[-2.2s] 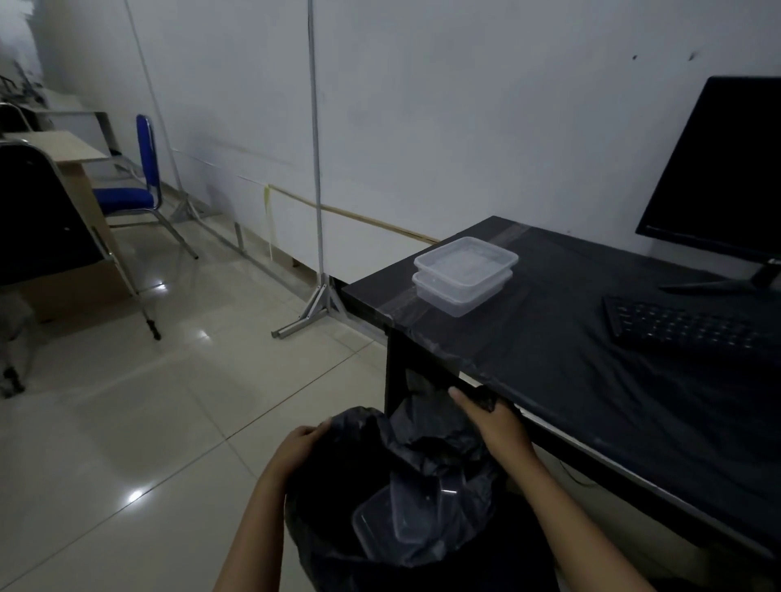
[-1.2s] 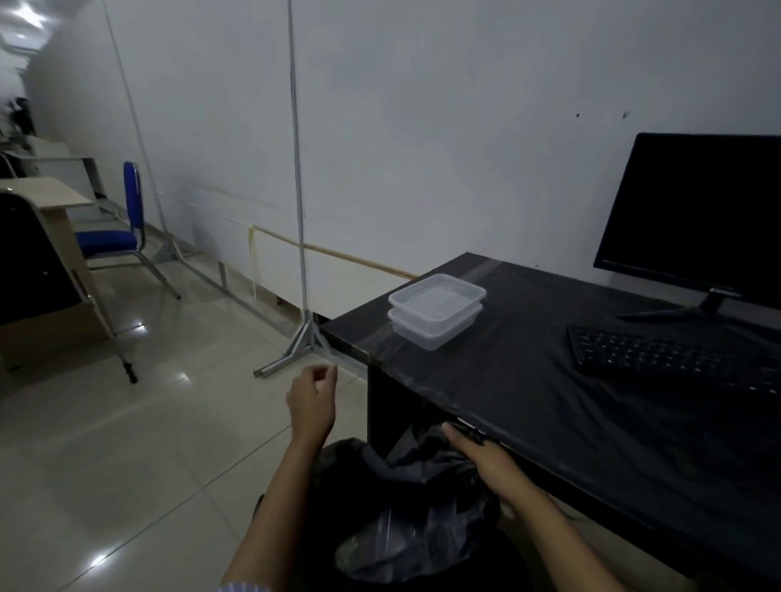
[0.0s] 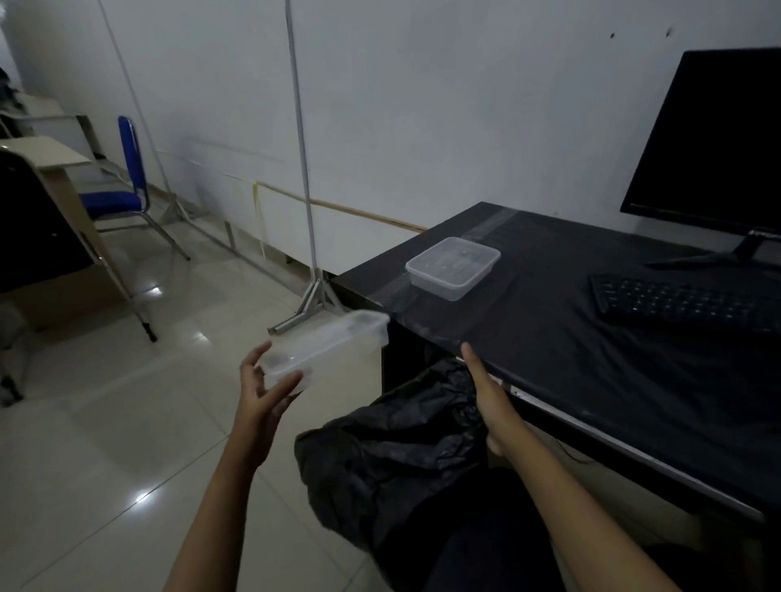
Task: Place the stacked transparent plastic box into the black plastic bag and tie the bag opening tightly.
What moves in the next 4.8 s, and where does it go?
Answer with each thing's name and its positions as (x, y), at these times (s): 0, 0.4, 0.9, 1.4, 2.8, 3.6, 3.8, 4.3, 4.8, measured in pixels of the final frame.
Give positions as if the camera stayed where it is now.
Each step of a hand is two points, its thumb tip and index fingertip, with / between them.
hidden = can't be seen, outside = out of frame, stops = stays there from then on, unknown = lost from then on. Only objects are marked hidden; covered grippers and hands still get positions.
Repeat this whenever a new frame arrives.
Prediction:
black plastic bag: (390, 464) (382, 495) (387, 476) (412, 471) (427, 439) (408, 473) (409, 490) (406, 498) (422, 493)
transparent plastic box: (325, 348) (358, 442) (377, 426) hidden hidden hidden hidden hidden hidden
transparent plastic box: (453, 267) (453, 267) (453, 267) (453, 267) (449, 263) (347, 385) (380, 427) (400, 455) (407, 457)
left hand: (299, 379)/(275, 340) (318, 427)/(330, 391) (371, 413)/(347, 412) (417, 444)/(399, 409) (416, 265)/(401, 274) (317, 371)/(317, 358) (357, 409)/(358, 389) (406, 431)/(393, 426) (368, 445)/(360, 445)
right hand: (458, 345)/(454, 359) (445, 349)/(433, 370) (433, 353)/(421, 365) (428, 355)/(426, 361) (448, 360)/(444, 357) (442, 360)/(437, 366) (445, 356)/(440, 361) (437, 361)/(436, 366) (441, 366)/(436, 371)

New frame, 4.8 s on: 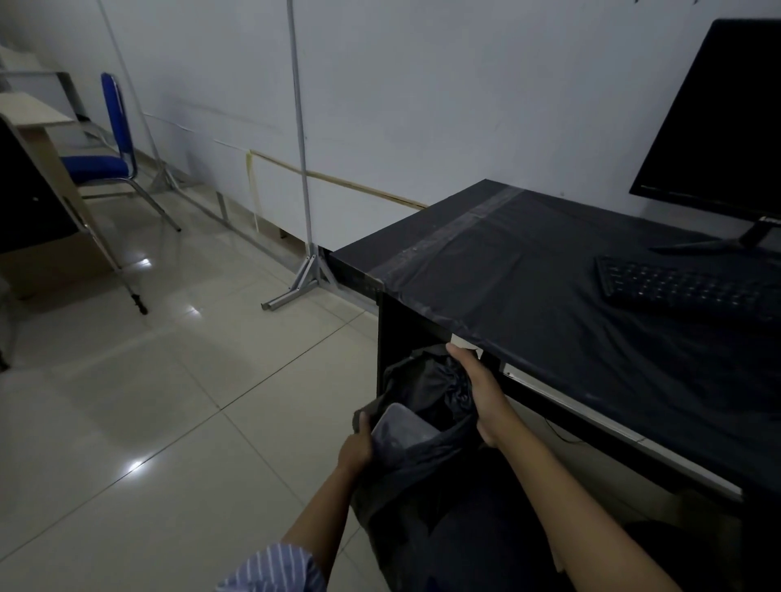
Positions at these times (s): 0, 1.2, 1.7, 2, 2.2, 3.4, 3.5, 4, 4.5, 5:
black plastic bag: (417, 470) (334, 449) (303, 463) (294, 458) (298, 439) (285, 417) (284, 411) (287, 423) (311, 423) (331, 395)
transparent plastic box: (403, 435) (324, 474) (303, 504) (293, 505) (294, 479) (303, 418) (308, 406) hidden hidden hidden
left hand: (363, 422)/(355, 422) (214, 343)/(220, 348) (158, 371)/(158, 395) (195, 357)/(212, 377) (203, 386)/(206, 370) (127, 347)/(152, 355) (123, 346)/(147, 347) (112, 341)/(125, 350) (129, 345)/(147, 351) (176, 361)/(196, 334)
right hand: (442, 345)/(436, 351) (419, 372)/(421, 379) (401, 386)/(409, 371) (383, 375)/(379, 371) (393, 368)/(380, 329) (392, 271)/(411, 266) (394, 266)/(410, 266) (393, 446)/(355, 333) (375, 340)/(380, 343) (418, 267)/(405, 275)

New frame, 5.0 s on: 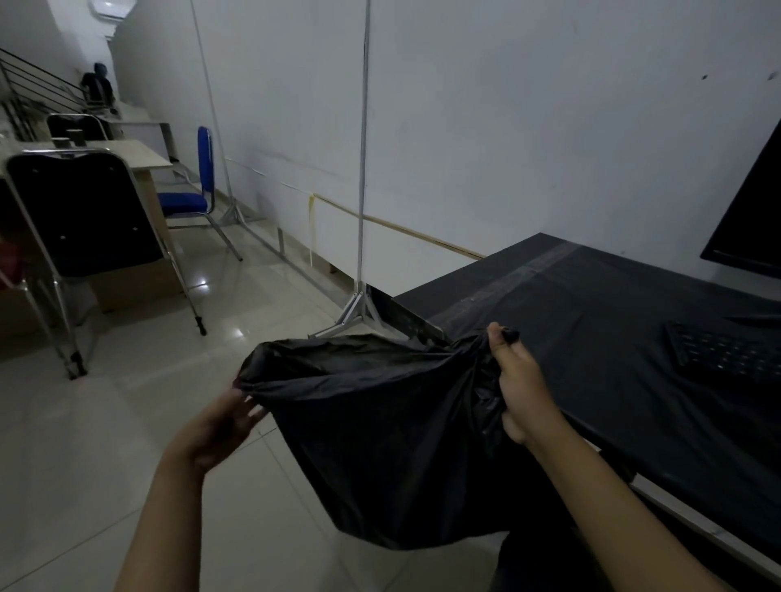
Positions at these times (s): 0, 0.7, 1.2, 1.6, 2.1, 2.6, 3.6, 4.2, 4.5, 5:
black plastic bag: (390, 439) (420, 449) (421, 456) (414, 472) (427, 485) (430, 494) (448, 439) (453, 475) (452, 497) (458, 508)
left hand: (248, 388)/(268, 364) (381, 417)/(371, 394) (383, 380)/(389, 382) (377, 355)/(392, 370) (375, 356)/(396, 370) (388, 365)/(421, 380) (411, 388)/(415, 379) (432, 371)/(437, 388) (367, 344)/(390, 388) (388, 341)/(446, 380)
right hand: (487, 323)/(472, 329) (443, 363)/(504, 315) (453, 359)/(504, 328) (416, 439)/(448, 365) (450, 368)/(461, 358) (426, 428)/(442, 385) (519, 413)/(508, 337) (479, 337)/(432, 366) (455, 371)/(486, 403) (495, 351)/(471, 391)

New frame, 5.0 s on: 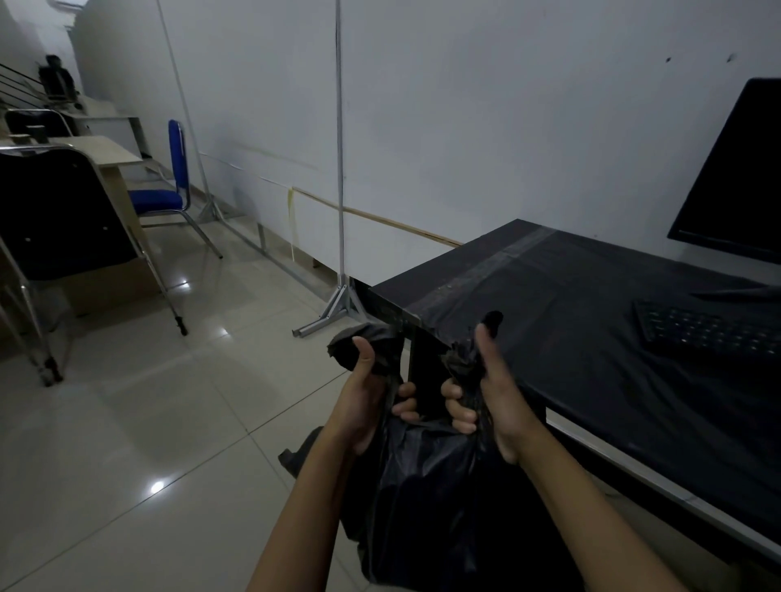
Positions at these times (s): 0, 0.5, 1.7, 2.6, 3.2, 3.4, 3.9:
black plastic bag: (433, 488) (435, 481) (439, 481) (438, 473) (448, 478) (451, 483) (461, 481)
left hand: (361, 330)/(420, 365) (387, 348)/(417, 368) (466, 391)/(452, 354) (443, 354)/(432, 371) (463, 393)/(471, 384) (455, 393)/(470, 390) (449, 363)/(466, 393)
right hand: (465, 334)/(445, 375) (472, 337)/(429, 383) (449, 352)/(443, 375) (437, 401)/(437, 379) (457, 372)/(464, 370) (461, 364)/(466, 379) (463, 363)/(455, 364)

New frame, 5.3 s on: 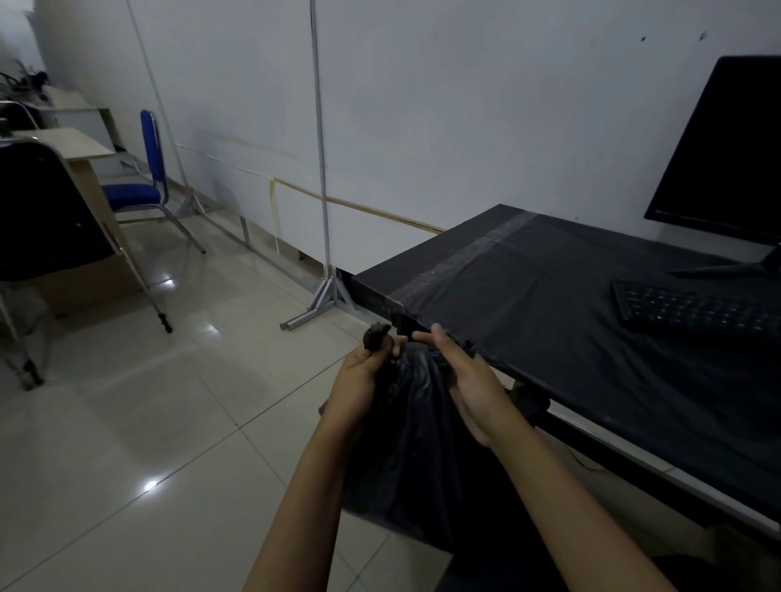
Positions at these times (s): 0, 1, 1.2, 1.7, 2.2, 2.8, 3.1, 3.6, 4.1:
black plastic bag: (417, 446) (364, 451) (364, 450) (401, 464) (399, 484) (390, 480) (391, 477) (390, 470) (375, 480)
left hand: (396, 338)/(404, 354) (315, 345)/(323, 345) (331, 333)/(341, 351) (416, 418)/(398, 368) (385, 379)/(384, 375) (341, 355)/(349, 376) (342, 354)/(351, 369) (339, 356)/(350, 380) (368, 386)/(373, 398)
right hand: (434, 327)/(411, 335) (350, 423)/(373, 448) (363, 410)/(373, 446) (389, 368)/(399, 369) (423, 368)/(413, 366) (377, 421)/(390, 389) (392, 398)/(401, 426) (361, 486)/(387, 387) (388, 414)/(388, 405)

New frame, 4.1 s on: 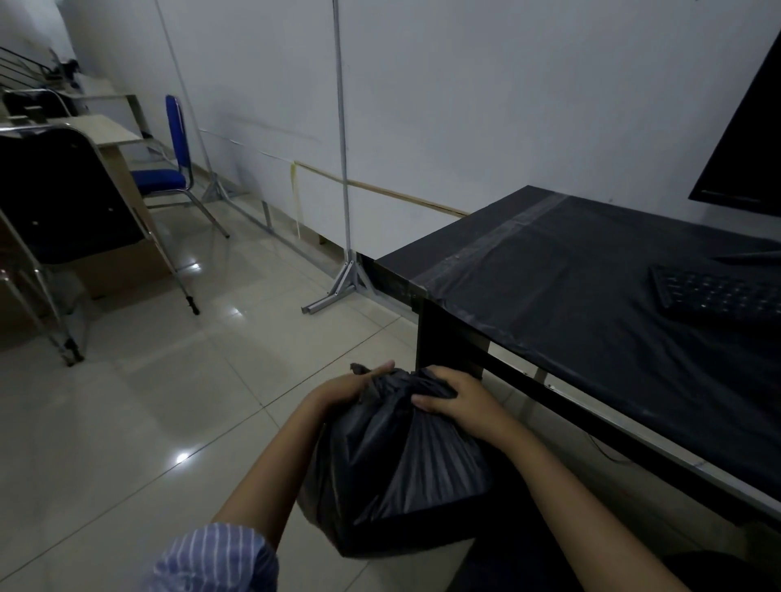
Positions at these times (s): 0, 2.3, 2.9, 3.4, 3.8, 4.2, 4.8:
black plastic bag: (397, 464) (336, 373) (364, 387) (394, 401) (400, 386) (415, 374) (413, 376)
left hand: (390, 371)/(395, 383) (297, 354)/(315, 363) (330, 376)/(351, 385) (362, 401)/(369, 416) (374, 378)/(385, 389) (396, 377)/(397, 383) (383, 377)/(395, 385)
right hand: (410, 399)/(411, 390) (361, 331)/(353, 351) (381, 358)/(379, 377) (401, 373)/(409, 389) (408, 377)/(434, 373) (413, 374)/(427, 371) (410, 373)/(420, 371)

